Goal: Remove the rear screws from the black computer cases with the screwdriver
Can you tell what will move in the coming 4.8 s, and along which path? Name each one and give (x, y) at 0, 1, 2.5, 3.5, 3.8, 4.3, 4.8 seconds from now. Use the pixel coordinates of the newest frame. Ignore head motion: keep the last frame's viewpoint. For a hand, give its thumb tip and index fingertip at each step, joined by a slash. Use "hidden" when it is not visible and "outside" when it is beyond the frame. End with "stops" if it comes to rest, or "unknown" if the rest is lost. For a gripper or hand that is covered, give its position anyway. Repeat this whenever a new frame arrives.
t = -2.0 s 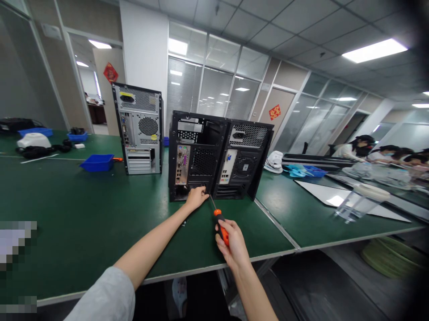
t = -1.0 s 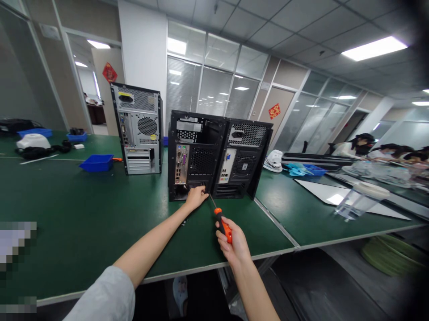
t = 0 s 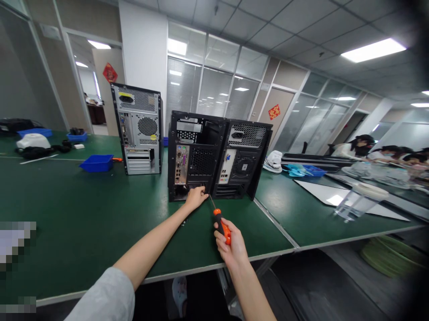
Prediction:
orange and black screwdriver: (220, 220) (230, 222) (233, 170) (228, 169) stops
black computer case with empty power supply bay: (196, 158) (196, 158) (185, 150) (180, 143) stops
left hand: (207, 196)/(205, 197) (214, 194)/(210, 194) (194, 174)/(200, 157) (189, 161)/(190, 150) (189, 161)/(190, 149) (203, 175)/(203, 165) (193, 223)/(190, 214)
right hand: (221, 215)/(221, 223) (229, 226)/(230, 224) (219, 177)/(234, 172) (219, 173)/(229, 170) stops

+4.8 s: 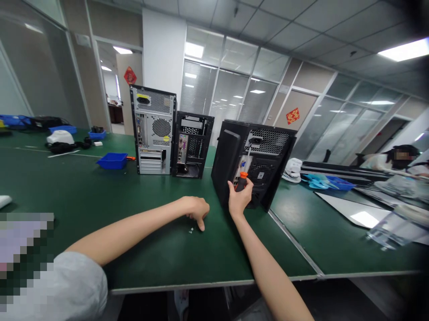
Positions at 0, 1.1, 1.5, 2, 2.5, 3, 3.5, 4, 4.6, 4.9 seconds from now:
orange and black screwdriver: (243, 177) (245, 178) (245, 178) (248, 178) (263, 172) (270, 170) (289, 179) (290, 179) (297, 173) (308, 163)
black computer case with power supply: (255, 164) (257, 166) (258, 166) (262, 167) (265, 167) stops
small silver screw: (190, 232) (190, 230) (231, 184) (242, 165) (242, 163) (241, 161) (241, 160) (242, 162) (244, 162) (253, 149)
left hand: (202, 233)/(199, 222) (189, 230)/(190, 229) (230, 186)/(230, 185) (242, 167)/(244, 167) (245, 165)/(245, 162) (247, 162)/(241, 160) (245, 161)/(239, 160) (246, 162)/(241, 161) (246, 163)/(243, 160) (244, 161)/(246, 150)
right hand: (231, 180)/(244, 178) (233, 181)/(245, 179) (233, 181)/(246, 179) (236, 182)/(248, 180) (257, 180)/(263, 177) (278, 179)/(279, 171) (300, 187)/(299, 176) (301, 187)/(299, 174) (308, 179)/(303, 168) (318, 171)/(318, 159)

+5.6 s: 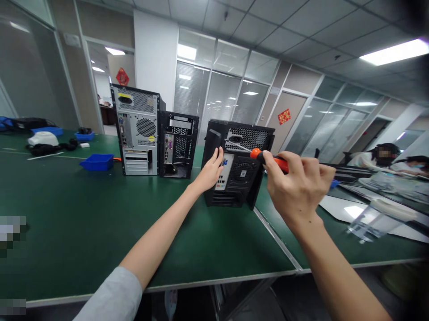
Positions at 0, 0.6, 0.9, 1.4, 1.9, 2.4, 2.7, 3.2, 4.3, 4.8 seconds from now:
orange and black screwdriver: (263, 156) (248, 150) (246, 142) (251, 143) (253, 144) (255, 144) (253, 144) (251, 144) (256, 144) (242, 139)
right hand: (273, 165)/(264, 153) (252, 160)/(243, 150) (255, 150)/(246, 149) (255, 146)/(259, 150) (262, 148)/(253, 150) (268, 154)/(255, 147) (260, 151)/(256, 141) (249, 145)/(261, 137) (285, 140)/(268, 143) (259, 145)/(246, 125)

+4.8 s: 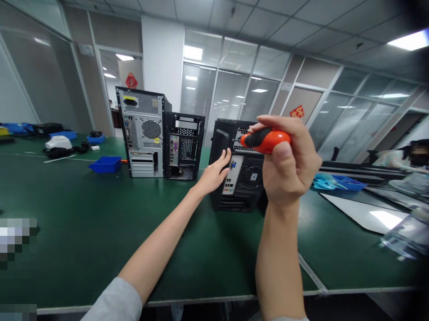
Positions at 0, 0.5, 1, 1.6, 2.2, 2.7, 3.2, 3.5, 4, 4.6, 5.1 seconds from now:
orange and black screwdriver: (257, 140) (262, 143) (268, 146) (269, 147) (268, 149) (272, 147) (269, 143) (268, 143) (266, 144) (269, 144) (270, 145)
right hand: (281, 148)/(262, 122) (278, 153)/(283, 132) (276, 156)/(297, 145) (263, 157)/(305, 157) (267, 151)/(276, 138) (283, 142)/(279, 154) (301, 151)/(282, 130) (293, 149)/(279, 130) (279, 154)/(279, 134) (282, 154)/(291, 137) (277, 159)/(292, 144)

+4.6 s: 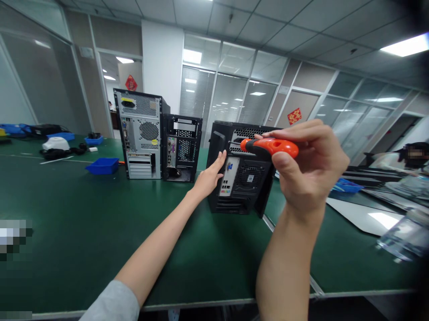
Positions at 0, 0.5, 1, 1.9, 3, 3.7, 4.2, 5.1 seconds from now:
right hand: (271, 155)/(279, 139) (266, 160)/(280, 145) (260, 158)/(284, 157) (262, 145)/(261, 132) (285, 151)/(260, 132) (265, 156)/(266, 136) (264, 156)/(282, 146) (258, 154)/(268, 137)

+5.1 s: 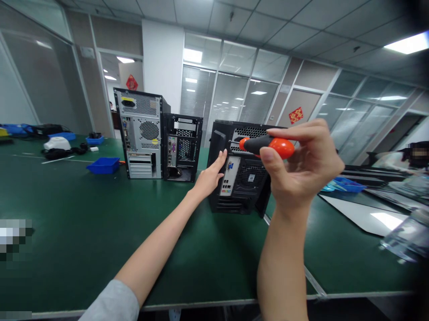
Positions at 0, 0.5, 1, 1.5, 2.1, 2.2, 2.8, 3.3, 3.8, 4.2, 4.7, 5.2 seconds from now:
orange and black screwdriver: (257, 145) (258, 146) (253, 150) (248, 151) (253, 150) (253, 150) (259, 143) (257, 143) (257, 143) (257, 143) (259, 143) (264, 144)
right hand: (259, 152)/(270, 135) (254, 154)/(272, 139) (237, 158)/(268, 151) (231, 153)/(261, 156) (254, 145)/(253, 152) (268, 150)/(255, 153) (307, 146)/(270, 138) (292, 150)/(272, 132) (281, 151)/(275, 135) (276, 149)/(277, 139) (271, 149)/(284, 146) (272, 145)/(290, 133)

